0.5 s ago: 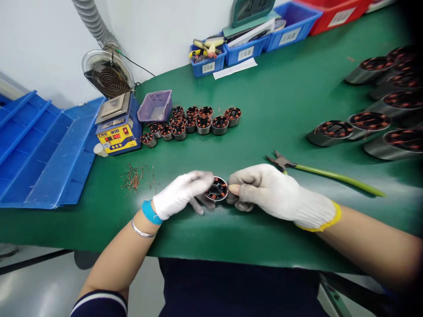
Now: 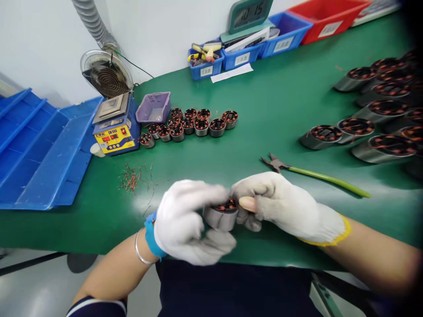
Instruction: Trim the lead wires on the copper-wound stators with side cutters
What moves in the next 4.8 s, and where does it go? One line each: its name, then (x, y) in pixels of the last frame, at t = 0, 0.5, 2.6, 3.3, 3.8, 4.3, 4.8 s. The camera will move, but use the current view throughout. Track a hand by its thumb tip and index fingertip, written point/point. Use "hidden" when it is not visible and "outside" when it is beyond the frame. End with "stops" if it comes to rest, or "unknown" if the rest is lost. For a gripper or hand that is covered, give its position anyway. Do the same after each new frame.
green-handled side cutters: (299, 173) (299, 173) (229, 229) (229, 210) (223, 231) stops
copper-wound stator: (221, 212) (228, 215) (200, 183) (192, 190) (213, 168) hidden hidden
copper-wound stator: (147, 141) (147, 141) (147, 141) (147, 141) (148, 148) (169, 158) (147, 153)
left hand: (228, 226)/(203, 223) (243, 262)/(229, 240) (205, 181)/(206, 184) (168, 155)/(164, 148) (154, 154)/(148, 146) (179, 158)/(172, 158) (159, 149)/(153, 148)
right hand: (237, 208)/(247, 219) (241, 200)/(243, 213) (238, 233)/(220, 201) (240, 213)/(236, 195) (207, 173)/(204, 161) (272, 146)/(279, 121) (171, 184)/(171, 156)

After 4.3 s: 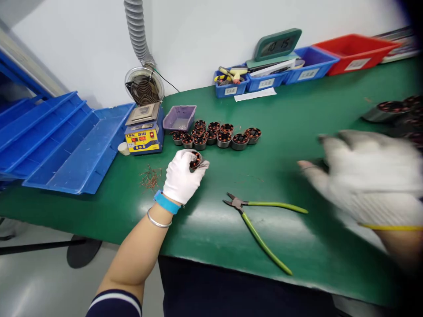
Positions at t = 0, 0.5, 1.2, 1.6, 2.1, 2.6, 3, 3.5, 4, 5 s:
copper-wound stator: (194, 161) (177, 154) (233, 200) (233, 199) (225, 193) (226, 193) (227, 194) (229, 196) stops
left hand: (205, 163)/(198, 161) (189, 151)/(184, 150) (233, 226)/(218, 164) (254, 213)/(225, 165) (237, 203)/(215, 157) (243, 202)/(218, 161) (243, 205)/(219, 160) (244, 207)/(225, 165) (243, 206)/(229, 168) (238, 203)/(238, 195)
right hand: (300, 163)/(308, 141) (194, 186)/(194, 160) (249, 219)/(247, 198) (255, 192)/(241, 185) (233, 190)/(237, 196) (236, 184)/(235, 186) (231, 184)/(231, 178) (252, 186)/(252, 183) (250, 195)/(244, 194) (253, 199)/(247, 205)

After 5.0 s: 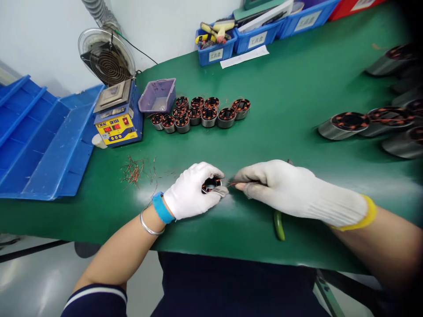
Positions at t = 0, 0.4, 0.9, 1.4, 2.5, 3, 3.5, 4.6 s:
copper-wound stator: (212, 185) (214, 185) (216, 186) (213, 187) (216, 186) (217, 187) (217, 189) (231, 198)
left hand: (223, 190)/(223, 181) (220, 190)/(221, 176) (218, 189)/(222, 183) (226, 196)/(222, 183) (219, 193)/(221, 179) (223, 191)/(219, 186) (220, 195)/(222, 183) (239, 228)/(207, 212)
right hand: (238, 183)/(234, 188) (227, 180)/(227, 179) (236, 183)/(248, 196) (240, 183)/(249, 196) (216, 187)/(228, 195) (224, 187)/(234, 196) (214, 195)/(227, 201) (250, 191)/(255, 206)

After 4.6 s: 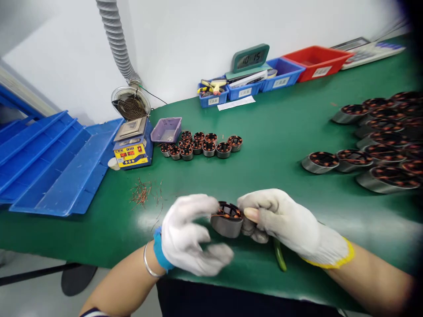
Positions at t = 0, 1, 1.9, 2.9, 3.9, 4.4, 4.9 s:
green-handled side cutters: (279, 249) (279, 249) (284, 223) (264, 239) (238, 229) (245, 229) (245, 229)
copper-wound stator: (227, 219) (225, 219) (205, 202) (207, 201) (198, 205) (257, 175) (295, 156)
left hand: (232, 244)/(208, 230) (216, 214)/(228, 211) (221, 208)/(207, 188) (209, 201)/(211, 201) (185, 175)/(186, 171) (189, 174)/(185, 168) (195, 180)/(192, 172)
right hand: (240, 213)/(249, 229) (231, 211)/(243, 234) (269, 243)/(281, 201) (261, 245)/(245, 218) (232, 235)/(233, 211) (249, 179)/(247, 163) (299, 151)/(309, 135)

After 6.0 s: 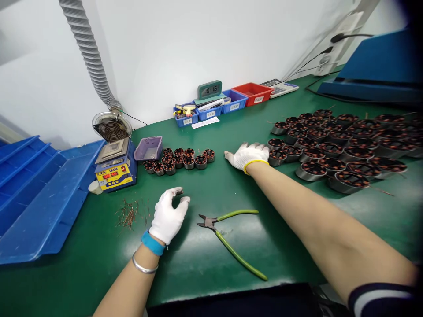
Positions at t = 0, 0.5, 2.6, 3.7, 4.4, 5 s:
copper-wound stator: (159, 168) (159, 168) (163, 171) (205, 227) (203, 229) (201, 228)
left hand: (185, 199)/(181, 191) (187, 201)/(185, 193) (168, 176)/(160, 168) (219, 229)/(195, 196) (218, 241)/(189, 194) (216, 242)/(186, 193)
right hand: (225, 154)/(246, 146) (220, 175)/(231, 158) (246, 213)/(237, 189) (215, 213)/(219, 219) (209, 212)/(210, 214) (202, 219)/(199, 223)

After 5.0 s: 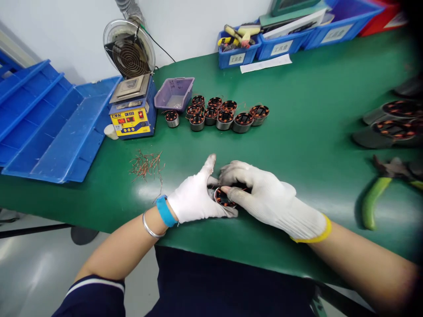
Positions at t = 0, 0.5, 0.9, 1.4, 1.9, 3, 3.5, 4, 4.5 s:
copper-wound stator: (225, 197) (226, 196) (215, 189) (218, 191) (218, 191) (225, 195) (227, 195) (229, 196) (224, 193)
left hand: (238, 214)/(211, 154) (239, 216)/(216, 155) (227, 206)/(210, 151) (229, 209)/(220, 158) (227, 209)/(220, 160) (227, 197)/(230, 191) (229, 196)/(230, 192) (230, 197)/(231, 194) (233, 217)/(235, 184)
right hand: (227, 187)/(221, 190) (232, 182)/(230, 185) (242, 182)/(241, 163) (237, 185)/(236, 194) (232, 218)/(230, 183) (241, 192)/(254, 205) (236, 194)/(245, 203) (234, 202)/(234, 197) (225, 193)/(236, 206)

